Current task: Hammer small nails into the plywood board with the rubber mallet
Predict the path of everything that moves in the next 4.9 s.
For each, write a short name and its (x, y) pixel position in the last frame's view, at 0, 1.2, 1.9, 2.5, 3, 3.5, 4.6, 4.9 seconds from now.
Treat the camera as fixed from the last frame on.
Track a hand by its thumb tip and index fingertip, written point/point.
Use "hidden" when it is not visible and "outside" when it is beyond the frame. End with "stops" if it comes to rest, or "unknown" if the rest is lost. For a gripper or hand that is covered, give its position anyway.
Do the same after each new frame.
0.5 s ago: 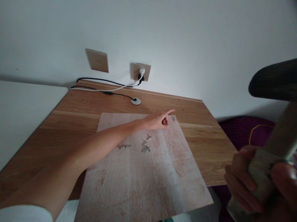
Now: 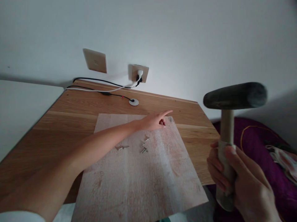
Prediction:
rubber mallet with wooden handle: (227, 126) (189, 135) (179, 137) (191, 134) (198, 133) (193, 135) (187, 134) (177, 139)
left hand: (164, 127)/(173, 111) (163, 128)/(171, 117) (164, 129)/(171, 117) (164, 127)/(171, 118) stops
right hand: (224, 144)/(212, 147) (193, 147)/(187, 152) (185, 147)/(180, 153) (194, 147)/(188, 152) (200, 151)/(190, 154) (194, 148)/(186, 151) (189, 148)/(183, 151) (181, 150)/(176, 154)

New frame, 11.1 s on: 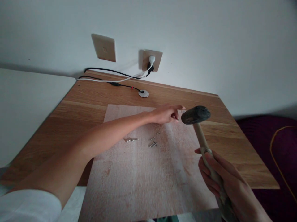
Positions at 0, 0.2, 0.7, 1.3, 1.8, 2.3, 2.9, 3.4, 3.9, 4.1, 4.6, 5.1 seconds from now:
rubber mallet with wooden handle: (200, 134) (195, 137) (193, 137) (203, 134) (197, 136) (200, 134) (202, 131) (202, 130) (202, 132) (203, 133) (203, 131) (203, 130)
left hand: (176, 122)/(185, 111) (175, 120)/(185, 114) (174, 120)/(185, 114) (175, 121)/(185, 113) (175, 121)/(185, 114) (175, 121)/(185, 113) (176, 121)/(185, 112) (177, 120)/(186, 111) (176, 120)/(186, 110) (176, 121)/(185, 112) (169, 119)/(172, 118) (158, 133)/(160, 133)
right hand: (203, 151)/(195, 151) (201, 152)/(194, 154) (200, 152)/(193, 153) (207, 150)/(199, 150) (201, 150)/(194, 152) (205, 150)/(196, 151) (209, 144)/(197, 147) (208, 140)/(198, 143) (205, 147)/(204, 153) (205, 147)/(201, 151) (207, 140)/(202, 145) (207, 139)/(201, 144)

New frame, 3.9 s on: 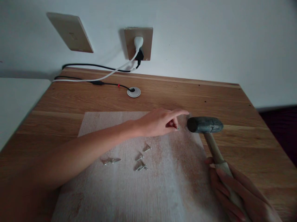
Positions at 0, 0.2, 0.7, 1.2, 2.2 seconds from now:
small silver nail: (147, 148) (147, 148) (147, 148) (149, 149) (158, 121)
left hand: (176, 129)/(189, 115) (174, 130)/(188, 117) (163, 132)/(167, 130) (148, 150)/(151, 151) (160, 126)/(163, 126)
right hand: (215, 171)/(214, 175) (216, 169)/(210, 170) (219, 165)/(211, 165) stops

